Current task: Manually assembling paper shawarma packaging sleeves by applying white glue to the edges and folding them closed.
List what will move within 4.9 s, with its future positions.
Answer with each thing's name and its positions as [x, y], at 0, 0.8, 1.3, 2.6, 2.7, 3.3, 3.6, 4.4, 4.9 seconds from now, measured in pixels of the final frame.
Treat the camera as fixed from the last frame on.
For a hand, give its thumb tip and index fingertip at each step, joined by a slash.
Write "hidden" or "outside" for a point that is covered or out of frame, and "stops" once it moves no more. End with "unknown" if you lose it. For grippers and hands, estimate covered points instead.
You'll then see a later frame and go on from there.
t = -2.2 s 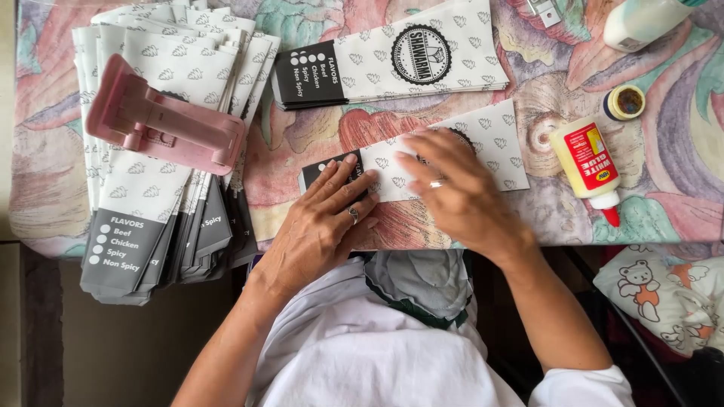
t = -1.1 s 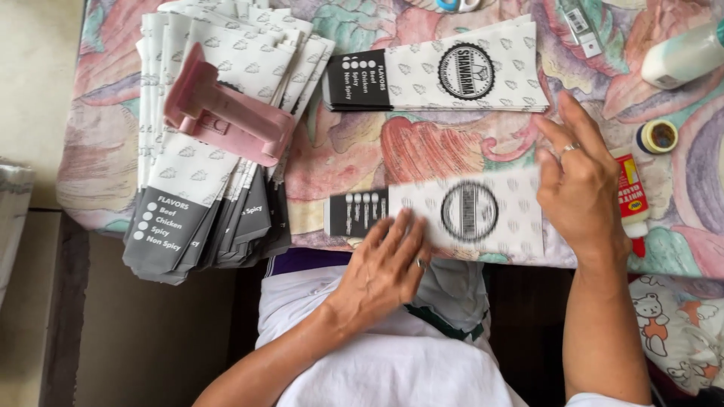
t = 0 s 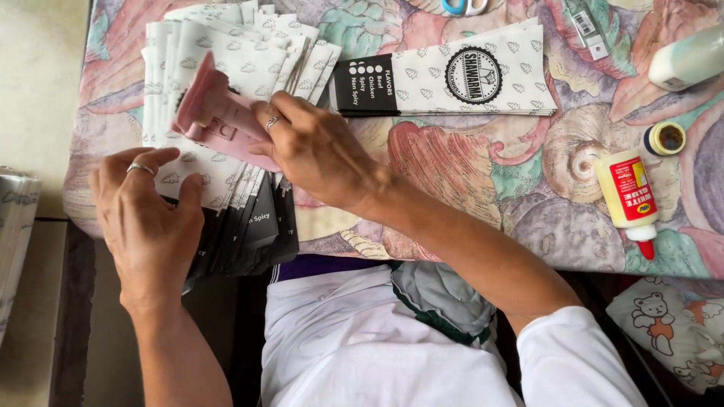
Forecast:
white glue bottle with red cap: [629, 196] [629, 196] [644, 199] [599, 217] [567, 215] [440, 201] [646, 181] [631, 183] [631, 183]
printed paper shawarma sleeve: [215, 170] [196, 161] stops
printed paper shawarma sleeve: [443, 78] [452, 179] [454, 178] [461, 179] [458, 177] [458, 164] [457, 180] [445, 178] [445, 178]
left hand: [189, 177]/[174, 155] [400, 210]/[402, 188] [409, 215]/[417, 197] [405, 177]/[398, 181] [405, 174]/[395, 178] [398, 165]/[400, 168] [419, 210]/[413, 198] [406, 207]/[412, 209] [431, 236]/[435, 210]
right hand: [247, 152]/[261, 112] [467, 223]/[474, 181] [620, 209]/[657, 190] [590, 219]/[625, 211] [559, 219]/[590, 212] [440, 217]/[467, 197] [660, 178]/[685, 164] [527, 212]/[517, 215] [494, 194]/[485, 190]

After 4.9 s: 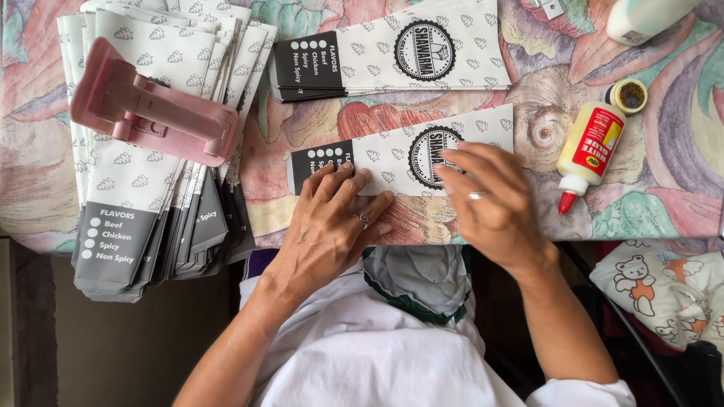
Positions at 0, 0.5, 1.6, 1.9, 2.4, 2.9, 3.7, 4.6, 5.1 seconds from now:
pink plastic stand: [155, 106] [155, 106] [155, 106] [155, 106] [148, 93] [150, 95] stops
printed paper shawarma sleeve: [403, 159] [404, 159] [404, 162] [386, 217] [354, 244] [145, 146] [125, 164] stops
printed paper shawarma sleeve: [390, 57] [390, 57] [390, 57] [390, 57] [390, 57] [390, 57] [388, 68] [407, 162] [409, 162]
left hand: [389, 221]/[391, 195] [383, 208]/[384, 192] [416, 251]/[407, 180] [377, 245]/[384, 233] [346, 272]/[355, 273] [113, 158]/[103, 138] [100, 156]/[76, 156] [333, 204]/[346, 190] [334, 204]/[346, 192]
right hand: [449, 173]/[440, 169] [454, 187]/[481, 114] [474, 178]/[482, 113] [433, 116]/[420, 93] [162, 104]/[191, 89] unknown

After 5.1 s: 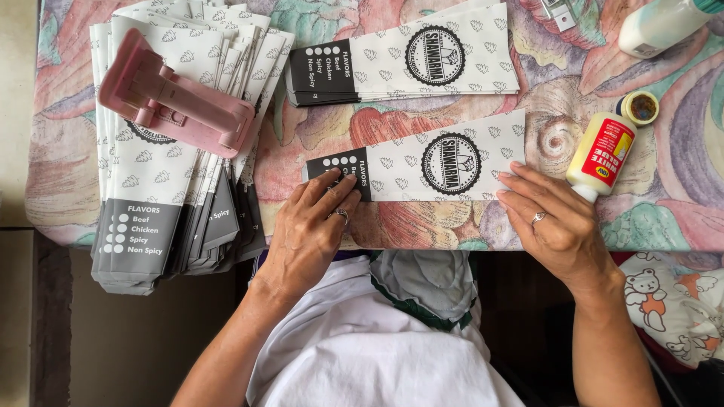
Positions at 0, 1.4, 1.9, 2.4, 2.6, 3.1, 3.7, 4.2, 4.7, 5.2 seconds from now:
white glue bottle with red cap: [602, 155] [602, 155] [602, 155] [602, 155] [602, 155] [602, 155] [602, 155] [602, 155] [602, 155] [636, 168]
left hand: [343, 205]/[355, 194] [359, 204]/[367, 201] [403, 177]/[410, 177] [312, 182]/[294, 159] [340, 193]/[346, 170] [368, 183]/[378, 149] [370, 187]/[385, 147] [361, 191]/[392, 169] [386, 197]/[393, 176] [379, 169]/[379, 174]
right hand: [508, 192]/[500, 195] [447, 196]/[451, 135] [446, 200]/[450, 132] [447, 200]/[451, 134] [446, 200]/[450, 134] [508, 138]/[518, 123] [494, 155]/[497, 133] [470, 244]/[485, 182] [604, 168]/[654, 146] [633, 184]/[660, 150]

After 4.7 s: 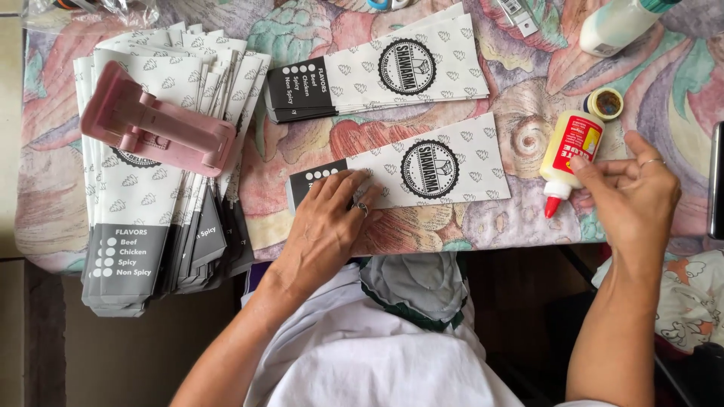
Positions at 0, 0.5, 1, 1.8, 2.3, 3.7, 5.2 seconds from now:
white glue bottle with red cap: [570, 155] [600, 158] [554, 183] [407, 193] [530, 150] [558, 158] [558, 158]
printed paper shawarma sleeve: [399, 174] [399, 168] [404, 167] [400, 157] [396, 169] [396, 172] [392, 178]
left hand: [369, 204]/[374, 183] [359, 178]/[359, 182] [361, 164]/[355, 167] [357, 150]/[352, 151] [366, 183]/[365, 178] [357, 228]/[361, 206] [416, 259]/[396, 173]
right hand: [578, 161]/[623, 137] [603, 175]/[625, 141] [548, 188]/[587, 174] [405, 207]/[435, 190] [538, 163]/[581, 128] [399, 185]/[395, 139] [438, 177]/[489, 104]

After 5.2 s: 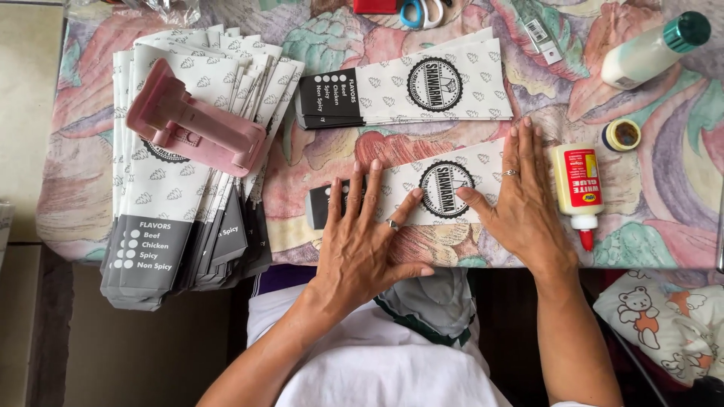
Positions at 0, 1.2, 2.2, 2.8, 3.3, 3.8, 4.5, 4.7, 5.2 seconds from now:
pink plastic stand: [196, 121] [196, 121] [180, 127] stops
printed paper shawarma sleeve: [415, 192] [68, 206] [173, 174] [168, 179] stops
printed paper shawarma sleeve: [405, 88] [405, 183] [416, 182] [408, 180] [414, 181] stops
left hand: [435, 274]/[422, 188] [26, 232]/[7, 230] [166, 183]/[106, 135] [360, 219]/[367, 205] [353, 220]/[366, 209] [356, 219]/[370, 208] [394, 243]/[398, 211] [401, 248]/[398, 212] [396, 235]/[394, 214]
right hand: [460, 195]/[516, 129] [419, 198]/[413, 168] [187, 156]/[192, 113] [478, 199]/[477, 193] [488, 206]/[486, 205] [489, 206]/[483, 203] [479, 196]/[478, 196] [426, 190]/[421, 189] [449, 213]/[473, 135]

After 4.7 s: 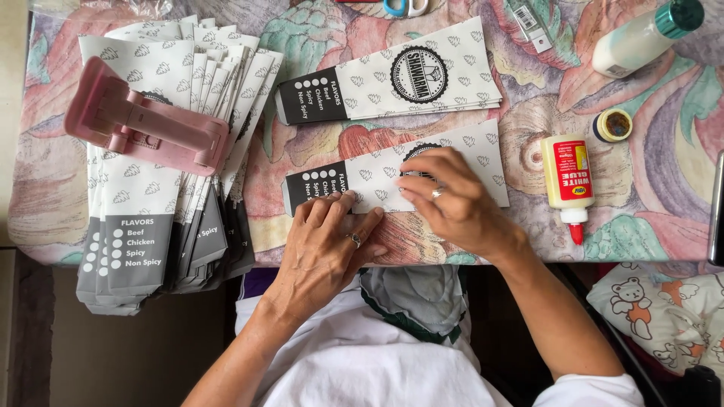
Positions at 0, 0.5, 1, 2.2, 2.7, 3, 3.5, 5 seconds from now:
left hand: [384, 245]/[380, 208] [379, 231]/[377, 210] [400, 184]/[403, 184] [300, 217]/[312, 208] [339, 198]/[343, 188] [337, 200]/[347, 168] [305, 205]/[286, 169] [295, 208]/[306, 181]
right hand: [410, 185]/[404, 184] [433, 208]/[457, 127] [433, 208]/[457, 127] [434, 208]/[456, 126] [435, 208]/[457, 126] [434, 208]/[456, 127] [441, 213]/[466, 123] [581, 183]/[610, 153]

